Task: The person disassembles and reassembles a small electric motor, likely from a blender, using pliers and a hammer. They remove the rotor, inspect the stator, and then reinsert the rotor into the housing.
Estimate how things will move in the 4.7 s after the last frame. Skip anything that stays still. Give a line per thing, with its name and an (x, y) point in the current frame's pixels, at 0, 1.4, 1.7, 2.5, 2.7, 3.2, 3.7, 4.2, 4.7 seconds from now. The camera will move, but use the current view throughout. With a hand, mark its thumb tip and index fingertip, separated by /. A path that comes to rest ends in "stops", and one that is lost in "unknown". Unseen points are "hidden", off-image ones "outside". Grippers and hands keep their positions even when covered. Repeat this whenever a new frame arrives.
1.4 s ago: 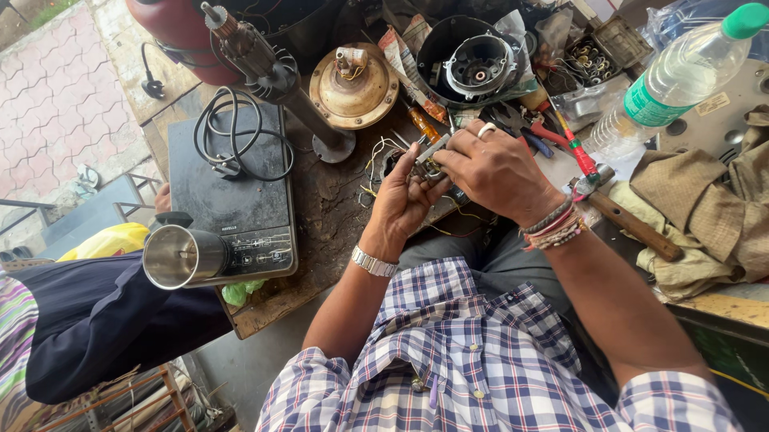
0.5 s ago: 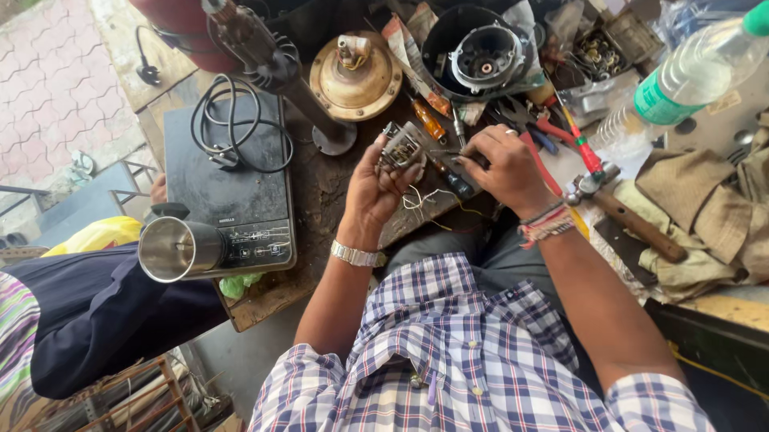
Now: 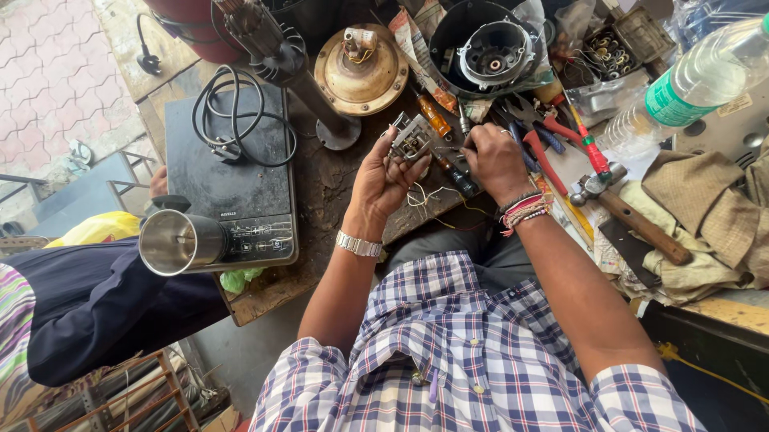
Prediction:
metal motor end bracket: (411, 140) (435, 128) (413, 134) (387, 128) (391, 126) (419, 134) (416, 133) (418, 135) (422, 136)
left hand: (389, 129)/(404, 133) (442, 160)/(431, 110) (425, 155)/(411, 115) (365, 122)/(380, 118) (369, 120)/(382, 119) (404, 130)/(405, 132) (401, 132)/(394, 127) (411, 135)/(393, 122) (415, 134)/(401, 126)
right hand: (464, 150)/(470, 145) (447, 126)/(451, 107) (474, 109)/(474, 100) (468, 143)/(473, 146) (465, 160)/(465, 133) (435, 151)/(444, 145) (443, 148)/(453, 143) (455, 141)/(457, 139) (450, 140)/(457, 137)

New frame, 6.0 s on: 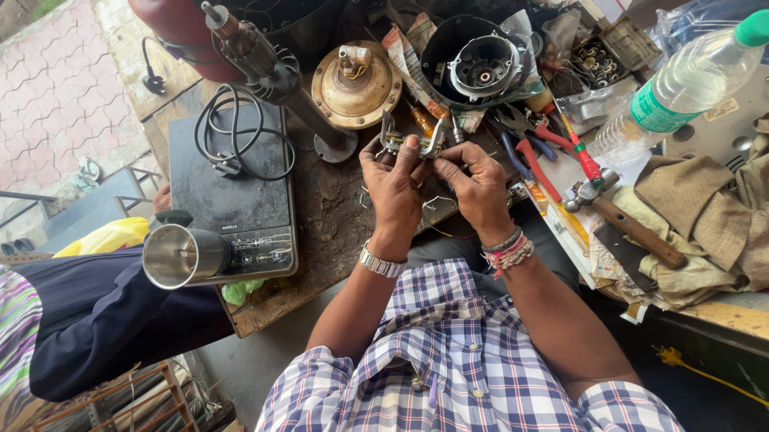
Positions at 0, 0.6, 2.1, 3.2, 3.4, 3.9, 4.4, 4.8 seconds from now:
metal motor end bracket: (413, 139) (408, 137) (340, 178) (414, 172) (414, 172) (399, 161) stops
steel blender jar with black handle: (184, 254) (184, 254) (184, 254) (184, 254) (184, 254) (184, 254) (179, 245) (414, 175)
left hand: (408, 141)/(388, 136) (389, 139)/(387, 122) (345, 196)/(328, 158) (404, 171)/(417, 163) (404, 167)/(411, 161) (342, 182)/(332, 145) (223, 235)/(204, 242) (409, 211)/(422, 210)
right hand: (438, 162)/(439, 163) (448, 159)/(448, 149) (450, 254)/(449, 246) (461, 276)/(460, 267) (460, 277)/(460, 267) (464, 271)/(465, 256) (457, 274)/(457, 256) (512, 192)/(490, 180)

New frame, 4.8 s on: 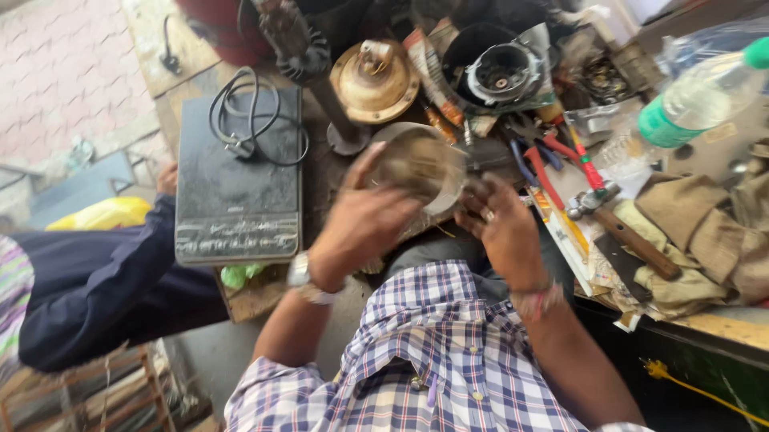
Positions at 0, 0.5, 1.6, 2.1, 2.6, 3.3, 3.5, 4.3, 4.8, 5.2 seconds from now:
steel blender jar with black handle: (416, 170) (498, 187) (495, 196) (465, 179) (438, 192) (437, 197) (435, 193) (490, 175) stops
left hand: (408, 207)/(421, 206) (485, 223)/(472, 201) (482, 229)/(471, 212) (468, 204)/(466, 188) (441, 202)/(452, 170) (451, 211)/(455, 173) (436, 188)/(448, 171) (459, 198)/(456, 165) stops
right hand: (506, 193)/(485, 181) (530, 166)/(498, 155) (523, 170)/(490, 164) (519, 156)/(480, 161) (437, 224)/(458, 163) (435, 221)/(467, 185) (434, 212)/(473, 190) (514, 173)/(490, 155) (465, 197)/(481, 162) (509, 176)/(490, 158)

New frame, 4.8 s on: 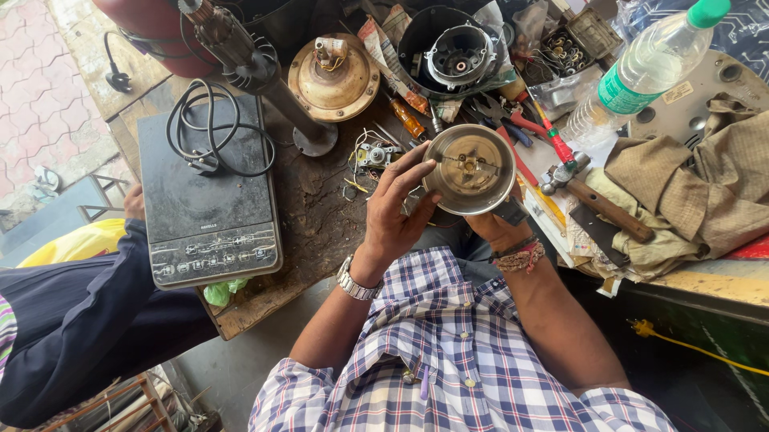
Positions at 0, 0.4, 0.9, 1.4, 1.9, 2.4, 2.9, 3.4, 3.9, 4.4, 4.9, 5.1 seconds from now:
steel blender jar with black handle: (470, 170) (470, 171) (438, 169) (415, 208) (404, 185) (417, 183) (379, 191) (338, 218) (332, 223) (329, 210) (320, 190) (322, 188)
left hand: (442, 195)/(432, 161) (441, 197)/(433, 162) (398, 167)/(426, 168) (381, 187)/(409, 171) (366, 160)/(403, 153) (378, 156)/(408, 149) (332, 164)/(351, 164) (350, 215)/(319, 188) (340, 229)/(321, 190) (341, 225)/(326, 184) (341, 224)/(326, 166) (339, 224)/(328, 168)
right hand: (450, 190)/(463, 154) (492, 166)/(472, 149) (464, 177)/(445, 164) (447, 190)/(456, 169) (463, 219)/(469, 199) (453, 227)/(459, 206) (455, 231)/(461, 209) (470, 232)/(474, 212) (479, 222)/(483, 203) (446, 169)/(447, 158) (424, 139)/(426, 133) (436, 126)/(441, 123)

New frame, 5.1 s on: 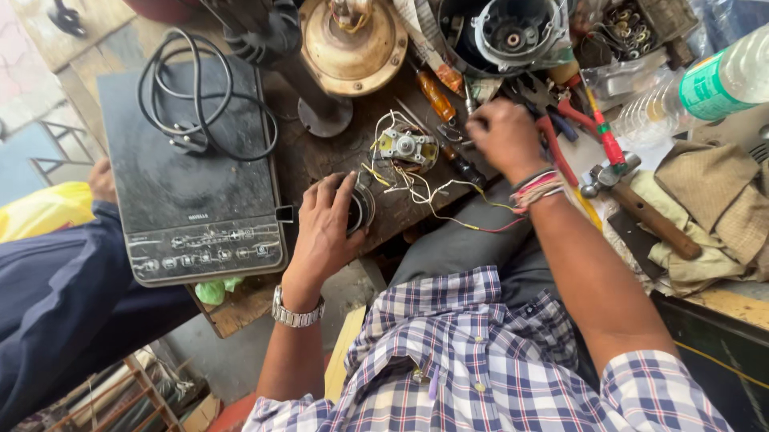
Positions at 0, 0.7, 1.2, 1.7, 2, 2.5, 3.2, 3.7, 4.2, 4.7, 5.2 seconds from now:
steel blender jar with black handle: (351, 208) (351, 208) (350, 222) (351, 235) stops
yellow oil bottle with red nozzle cap: (564, 72) (564, 72) (564, 72) (564, 72) (564, 72) (564, 72) (564, 72) (564, 72) (564, 72) (564, 72) (573, 100)
left hand: (359, 235)/(352, 174) (360, 233)/(349, 175) (361, 246)/(341, 180) (247, 221)/(280, 185) (271, 226)/(288, 184) (383, 178)/(385, 155) (358, 176)/(343, 143) (354, 180)/(323, 152) (252, 23)/outside (384, 150)/(335, 152) (371, 147)/(321, 146)
right hand: (469, 126)/(475, 123) (440, 115)/(448, 100) (485, 152)/(490, 137) (504, 183)/(510, 169) (501, 184)/(506, 172) (504, 185)/(507, 177) (454, 268)/(455, 255) (430, 269)/(427, 257) (428, 261)/(424, 250) (558, 114)/(570, 104) (548, 85)/(582, 34)

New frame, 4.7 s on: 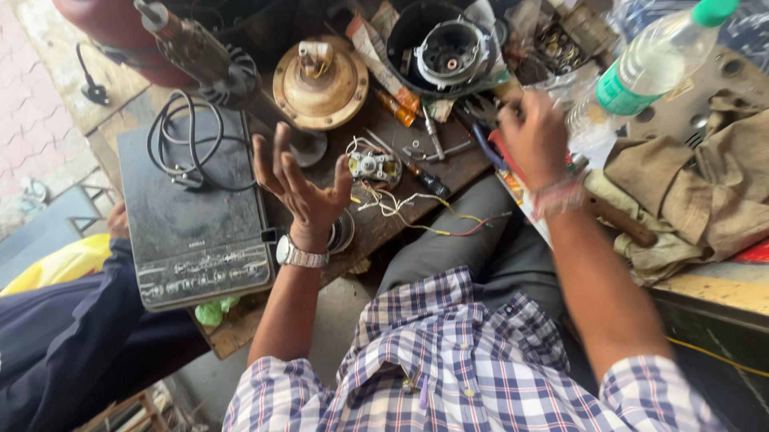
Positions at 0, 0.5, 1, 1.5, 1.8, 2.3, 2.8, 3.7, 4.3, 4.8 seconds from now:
yellow oil bottle with red nozzle cap: (509, 94) (515, 109) (521, 127) (534, 124) (599, 85) (489, 113) (468, 120) (533, 90) (508, 79) (497, 100)
motor rotor with shaft and fan: (197, 56) (197, 56) (197, 56) (193, 68) (279, 69) (417, 160) (415, 162) (392, 164) (393, 155) (449, 157)
left hand: (338, 156)/(283, 154) (327, 155)/(271, 151) (219, 69)/(70, 68) (227, 56)/(94, 29) (313, 82)/(212, 34) (432, 175)/(382, 118) (431, 179)/(382, 119) (417, 175)/(361, 119) (412, 163)/(351, 105) (458, 186)/(420, 93)
right hand: (502, 113)/(511, 102) (499, 91)/(519, 44) (547, 125)/(521, 113) (549, 130)/(559, 95) (591, 111)/(653, 64) (478, 130)/(537, 66) (459, 139)/(506, 82) (560, 92)/(582, 79) (516, 78)/(545, 45) (480, 163)/(444, 140)

